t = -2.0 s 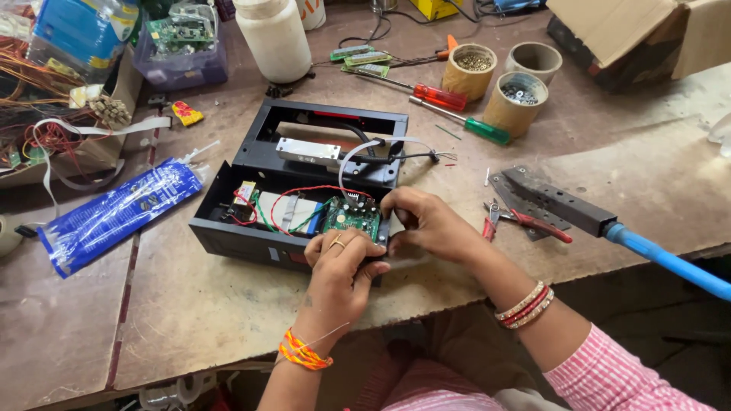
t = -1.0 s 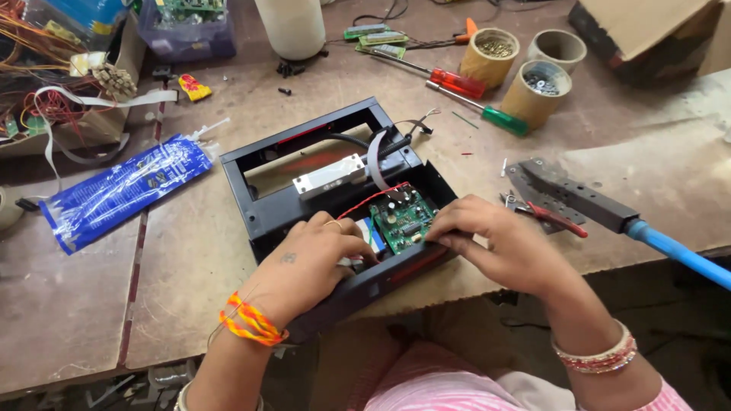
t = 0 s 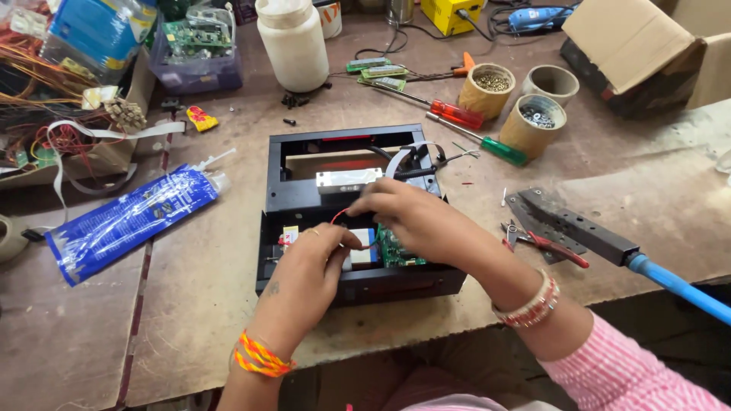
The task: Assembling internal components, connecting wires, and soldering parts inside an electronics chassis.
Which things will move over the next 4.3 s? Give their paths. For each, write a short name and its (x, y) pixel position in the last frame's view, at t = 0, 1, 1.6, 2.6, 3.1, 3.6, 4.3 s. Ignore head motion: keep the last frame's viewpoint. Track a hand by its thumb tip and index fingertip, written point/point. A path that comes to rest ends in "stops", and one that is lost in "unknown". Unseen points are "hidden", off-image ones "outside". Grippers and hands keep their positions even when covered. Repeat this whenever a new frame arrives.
thin red wire: (339, 215) (385, 163) (412, 169) (421, 159) (406, 144) (400, 152) (400, 163)
left hand: (344, 252)/(352, 245) (397, 195)/(391, 182) (396, 208)/(391, 207) (429, 199)/(446, 184) (415, 197)/(432, 193) (410, 197)/(426, 190) (407, 198)/(421, 193)
right hand: (382, 226)/(352, 213) (416, 179)/(421, 170) (450, 206)/(444, 199) (456, 155)/(455, 146) (456, 192)/(450, 188) (454, 185)/(444, 183) (451, 204)/(443, 201)

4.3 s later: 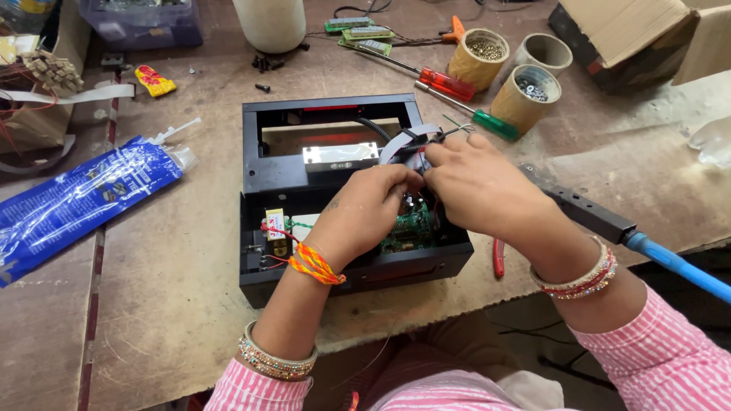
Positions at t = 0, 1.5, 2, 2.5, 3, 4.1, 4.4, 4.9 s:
black metal electronics chassis: (347, 199) (347, 199) (347, 199) (350, 202) (362, 205) stops
thin red wire: (421, 156) hidden hidden hidden hidden (360, 241) hidden hidden
twisted green wire: (300, 225) (300, 225) hidden hidden hidden (367, 231) (367, 243) (367, 230)
left hand: (403, 187)/(418, 181) (410, 219)/(409, 218) (390, 245)/(405, 251) (398, 241)/(399, 242) (408, 246)/(415, 238) (347, 207)/(348, 217) (368, 191)/(369, 198) (375, 237)/(367, 227)
right hand: (449, 194)/(439, 190) (440, 222)/(427, 218) (440, 217)/(411, 207) (441, 217)/(425, 202) (448, 209)/(438, 206) (426, 213)/(413, 200) (407, 245)/(389, 240) (400, 217)/(397, 210)

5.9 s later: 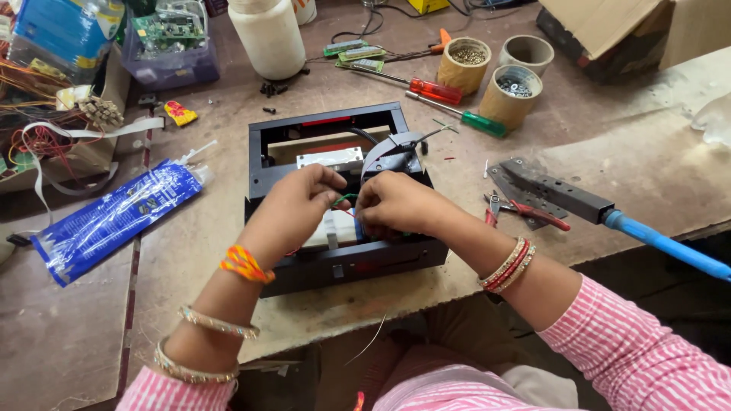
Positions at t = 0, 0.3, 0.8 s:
thin red wire: (348, 212) (339, 202) (404, 198)
twisted green wire: (345, 198) (347, 218) (301, 224)
left hand: (334, 193)/(342, 187) (336, 215)/(336, 215) (379, 181)/(380, 183)
right hand: (364, 221)/(362, 219) (363, 212)/(365, 215) (435, 225)/(425, 212)

